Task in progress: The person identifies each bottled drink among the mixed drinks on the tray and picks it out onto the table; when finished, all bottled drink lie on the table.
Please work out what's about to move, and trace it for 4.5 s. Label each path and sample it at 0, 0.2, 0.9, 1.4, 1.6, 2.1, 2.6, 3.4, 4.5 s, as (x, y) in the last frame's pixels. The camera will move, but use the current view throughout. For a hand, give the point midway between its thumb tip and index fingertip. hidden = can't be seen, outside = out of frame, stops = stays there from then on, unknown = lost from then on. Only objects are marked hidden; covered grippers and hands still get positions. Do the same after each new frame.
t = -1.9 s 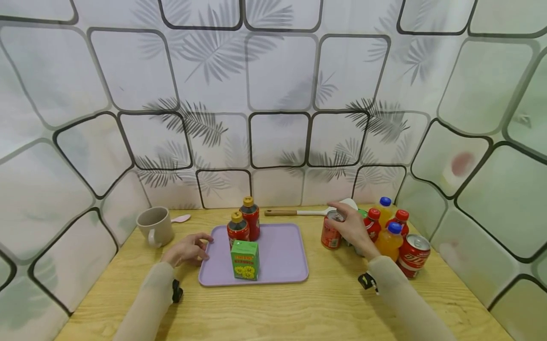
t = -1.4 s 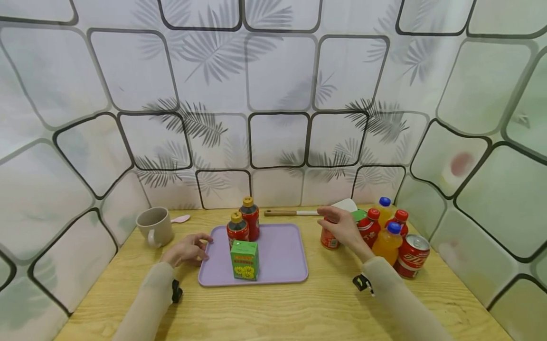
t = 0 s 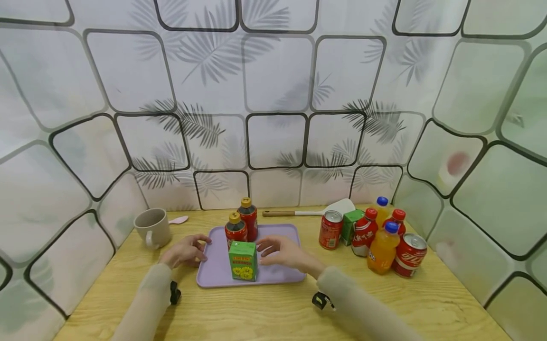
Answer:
green drink carton: (244, 261) (244, 261) (244, 261) (245, 260) (248, 259) (262, 251) (283, 240) (302, 242) (330, 246)
right hand: (257, 253) (251, 251) (247, 251) (249, 249) (252, 247) (267, 238) (289, 227) (308, 228) (339, 233)

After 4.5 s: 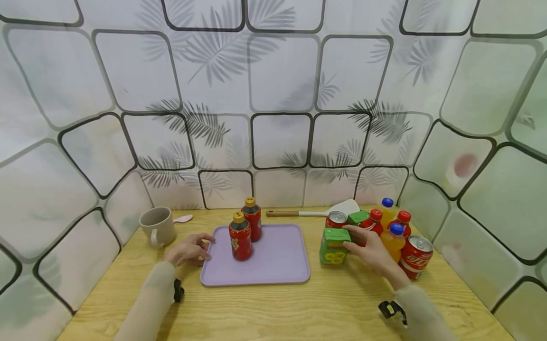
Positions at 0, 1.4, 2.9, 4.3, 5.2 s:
right hand: (343, 234) (350, 233) (323, 223) (271, 236) (248, 227)

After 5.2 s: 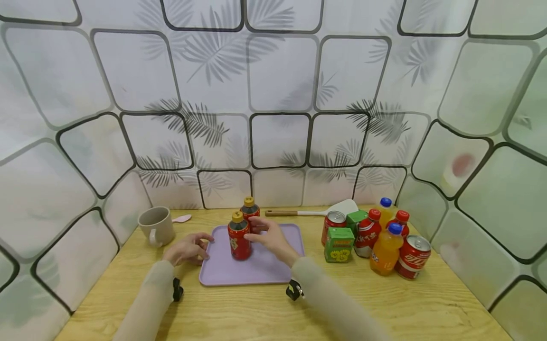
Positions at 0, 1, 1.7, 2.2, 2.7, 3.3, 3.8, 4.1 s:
red-labeled tea bottle with yellow cap: (239, 237) (240, 238) (248, 238) (261, 238) (276, 237) (295, 239) (310, 240) (321, 243)
right hand: (247, 227) (239, 228) (246, 227) (260, 226) (277, 225) (295, 227) (312, 226) (323, 230)

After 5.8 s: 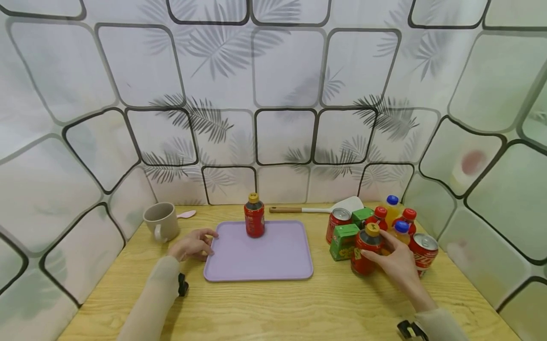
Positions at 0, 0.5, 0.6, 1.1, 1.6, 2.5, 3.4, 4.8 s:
right hand: (370, 239) (373, 243) (373, 243) (373, 239) (375, 236) (375, 226) (312, 232) (264, 218)

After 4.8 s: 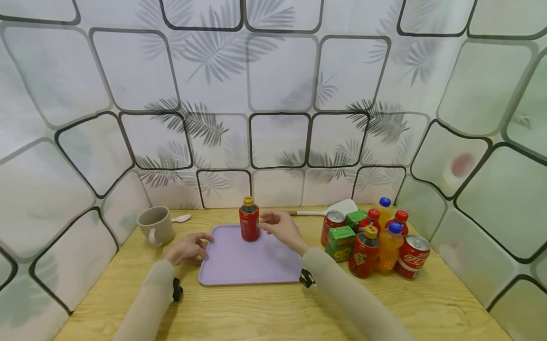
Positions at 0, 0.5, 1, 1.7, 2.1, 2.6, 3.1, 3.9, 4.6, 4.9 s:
red-labeled tea bottle with yellow cap: (250, 220) (250, 220) (250, 219) (251, 221) (258, 225) (270, 229) (284, 233) (305, 237) (321, 241) (326, 244)
right hand: (259, 220) (254, 205) (248, 206) (247, 208) (254, 211) (268, 214) (281, 219) (302, 222) (320, 224) (327, 228)

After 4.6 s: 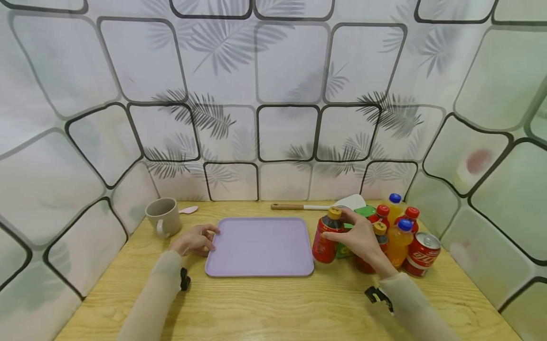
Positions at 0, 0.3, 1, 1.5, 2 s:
red-labeled tea bottle with yellow cap: (328, 237) (333, 240) (341, 248) (348, 250) (349, 253)
right hand: (327, 220) (334, 224) (341, 232) (348, 236) (351, 236)

